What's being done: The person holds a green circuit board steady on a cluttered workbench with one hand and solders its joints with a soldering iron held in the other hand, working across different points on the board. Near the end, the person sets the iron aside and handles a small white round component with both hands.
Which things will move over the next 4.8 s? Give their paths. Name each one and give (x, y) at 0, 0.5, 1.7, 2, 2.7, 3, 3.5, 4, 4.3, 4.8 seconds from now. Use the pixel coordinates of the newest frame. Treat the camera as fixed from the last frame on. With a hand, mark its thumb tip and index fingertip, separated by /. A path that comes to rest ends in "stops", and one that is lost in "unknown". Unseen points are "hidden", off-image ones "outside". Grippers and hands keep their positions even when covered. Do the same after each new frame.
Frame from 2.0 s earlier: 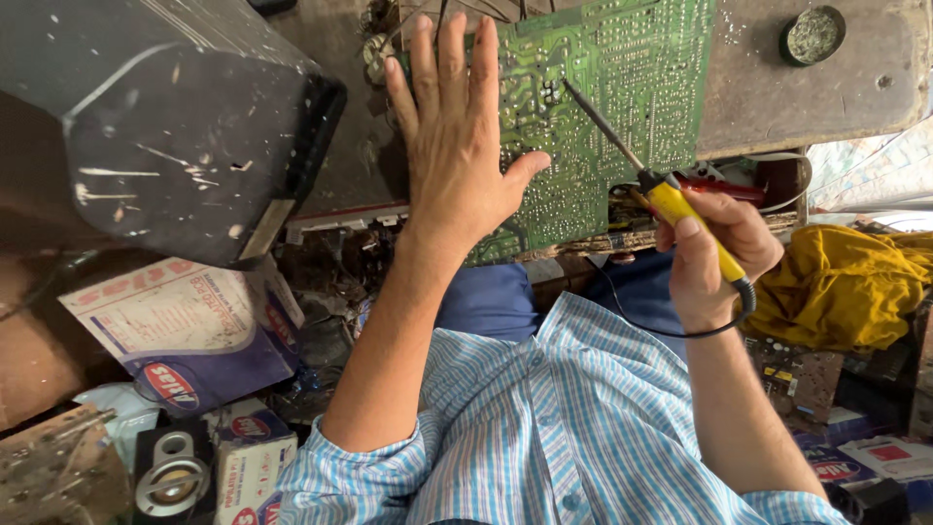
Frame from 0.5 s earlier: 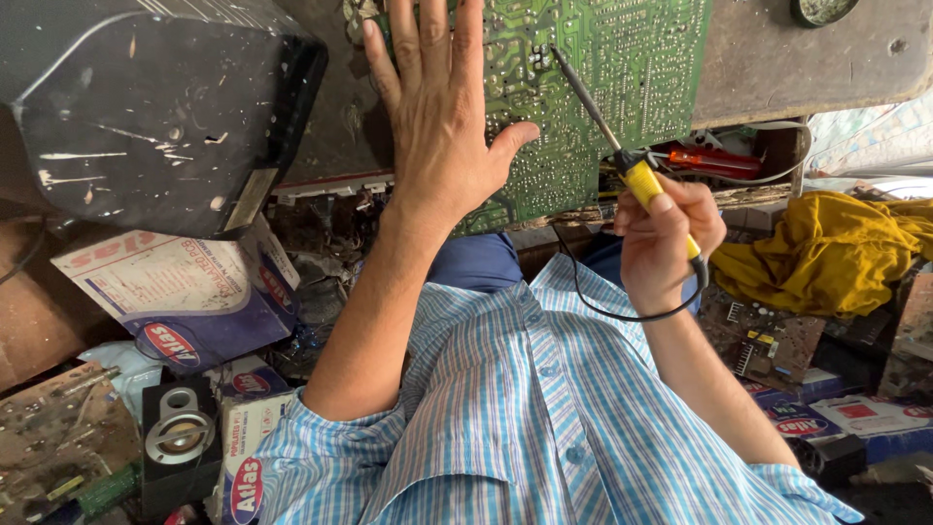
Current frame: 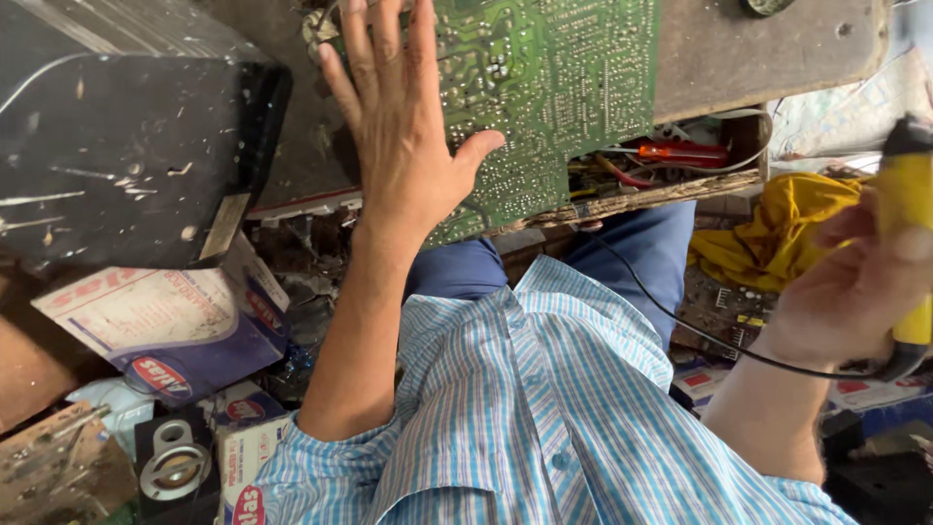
yellow-handled soldering iron: (907, 182) (830, 60) (660, 158) (654, 157) (754, 169) (788, 129) (824, 60) (669, 163) (661, 161) (650, 161)
left hand: (497, 137)/(414, 10) (506, 135)/(420, 3) (536, 124)/(453, 2) (530, 129)/outside (530, 129)/outside (524, 134)/outside (527, 131)/(458, 0) stops
right hand: (891, 217)/(867, 208) (853, 57)/(852, 64) (695, 173)/(689, 161) (689, 171)/(677, 157) (810, 196)/(808, 181) (816, 141)/(811, 152) (855, 67)/(850, 61) (707, 182)/(700, 172) (693, 177)/(687, 166) (686, 170)/(669, 162)

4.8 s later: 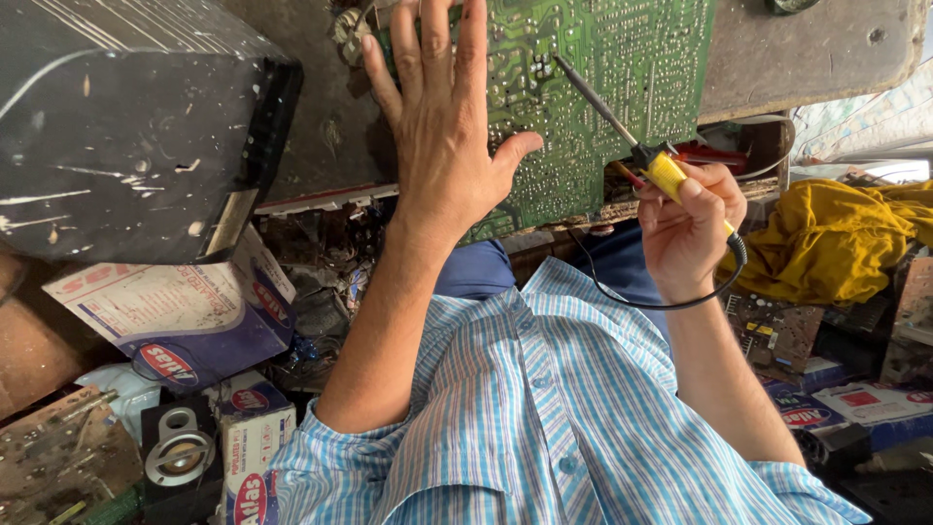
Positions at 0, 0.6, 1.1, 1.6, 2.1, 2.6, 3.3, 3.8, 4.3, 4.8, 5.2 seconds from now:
yellow-handled soldering iron: (662, 171) (932, 258) (703, 170) (684, 167) (678, 182) (852, 131) (725, 184) (694, 167) (703, 160) (712, 150) (713, 149)
left hand: (540, 131)/(470, 8) (538, 138)/(468, 14) (540, 142)/(469, 4) (541, 138)/(472, 5) (540, 142)/(470, 3) (535, 136)/outside (543, 157)/(485, 11) (541, 156)/(485, 16) (541, 158)/(487, 20) (589, 417)/(569, 342) outside
right hand: (698, 182)/(682, 172) (885, 200)/(877, 188) (744, 194)/(739, 179) (721, 185)/(712, 174) (708, 202)/(708, 200) (857, 136)/(861, 144) (775, 207)/(767, 191) (735, 184)/(721, 167) (740, 171)/(730, 163) (750, 162)/(734, 155) (754, 159)/(739, 154)

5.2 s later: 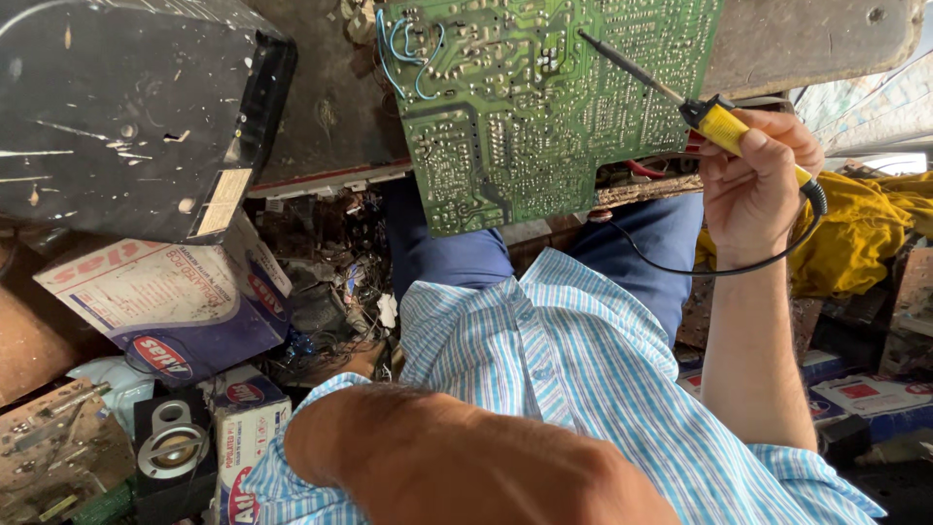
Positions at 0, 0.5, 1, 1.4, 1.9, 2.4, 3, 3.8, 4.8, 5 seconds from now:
yellow-handled soldering iron: (716, 124) (719, 122) (714, 132) (700, 145) (797, 127) (841, 46) (708, 152) (691, 147) (838, 100) (850, 42)
left hand: outside outside/(632, 375) (533, 119)/outside (533, 119)/outside (528, 128)/outside (530, 124)/outside (531, 126)/outside (528, 126)/outside (524, 129)/outside (528, 127)/outside
right hand: (758, 133)/(743, 128) (760, 132)/(743, 129) (751, 146)/(741, 136) (735, 163)/(723, 163) (839, 161)/(837, 166) (861, 55)/(862, 50) (753, 173)/(746, 160) (731, 153)/(707, 151) (851, 106)/(862, 119) (866, 54)/(868, 56)

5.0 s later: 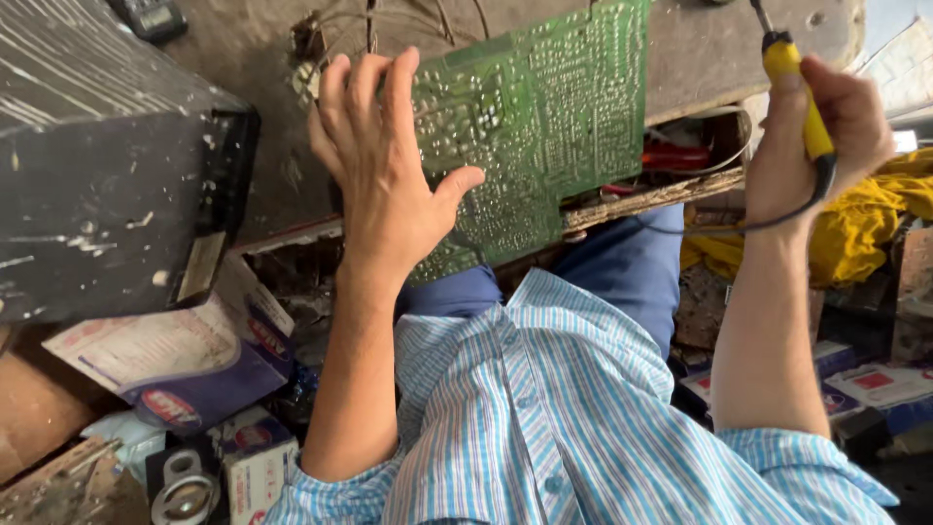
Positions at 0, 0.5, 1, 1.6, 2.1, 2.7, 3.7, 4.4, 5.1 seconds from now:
yellow-handled soldering iron: (781, 61) (666, 195) (636, 193) (624, 186) (859, 224) (772, 65) (618, 215) (620, 213) (636, 192)
right hand: (798, 72)/(801, 73) (706, 214)/(706, 196) (666, 208)/(669, 192) (660, 191)/(642, 191) (863, 232)/(861, 225) (797, 67)/(790, 74) (627, 241)/(640, 223) (630, 238)/(646, 222) (673, 204)/(664, 194)

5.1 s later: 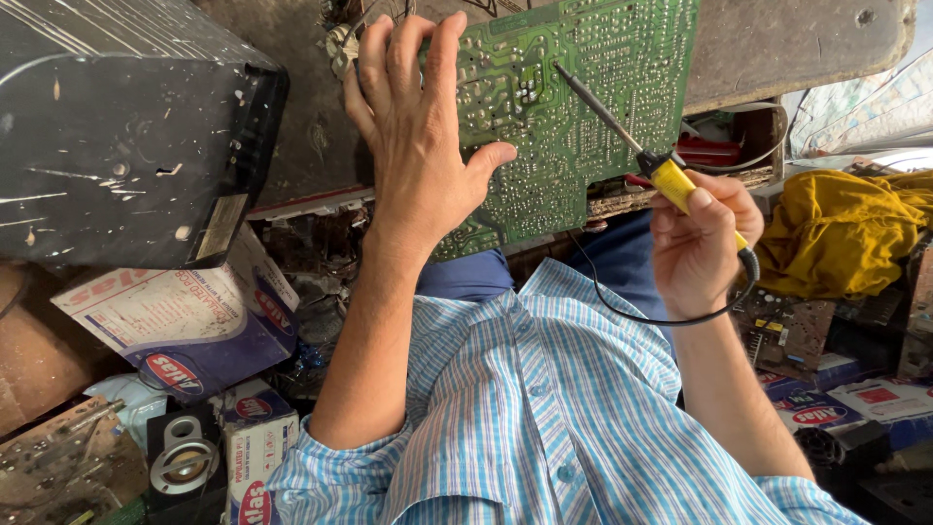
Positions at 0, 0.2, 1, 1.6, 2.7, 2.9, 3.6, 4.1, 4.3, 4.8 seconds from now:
yellow-handled soldering iron: (668, 178) (656, 183) (857, 79) (779, 168) (680, 172) (677, 170) (763, 100) (835, 42) (852, 57) (670, 200)
right hand: (705, 192)/(696, 182) (691, 202)/(682, 194) (881, 97)/(870, 99) (819, 181)/(817, 167) (722, 190)/(709, 178) (717, 182)/(701, 177) (840, 214)/(836, 201) (860, 60)/(851, 59) (866, 82)/(872, 73) (678, 225)/(696, 206)

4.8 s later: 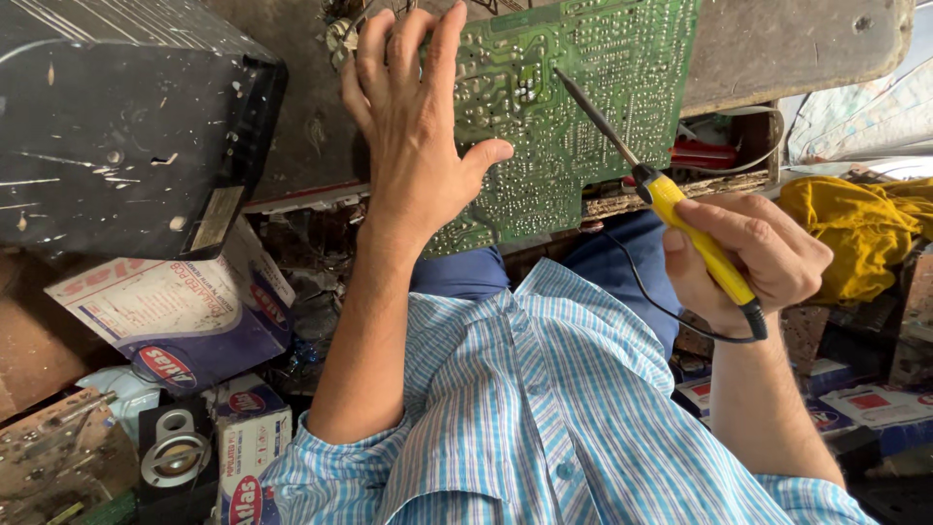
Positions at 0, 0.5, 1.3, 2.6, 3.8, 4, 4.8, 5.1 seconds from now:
yellow-handled soldering iron: (662, 194) (636, 197) (925, 305) (641, 195) (858, 92) (750, 181) (662, 198) (659, 193)
right hand: (669, 219)/(688, 200) (644, 225)/(656, 214) (828, 216)/(843, 206) (645, 219)/(661, 203) (873, 120)/(862, 108) (774, 215)/(791, 192) (684, 215)/(689, 203) (686, 214)/(685, 202)

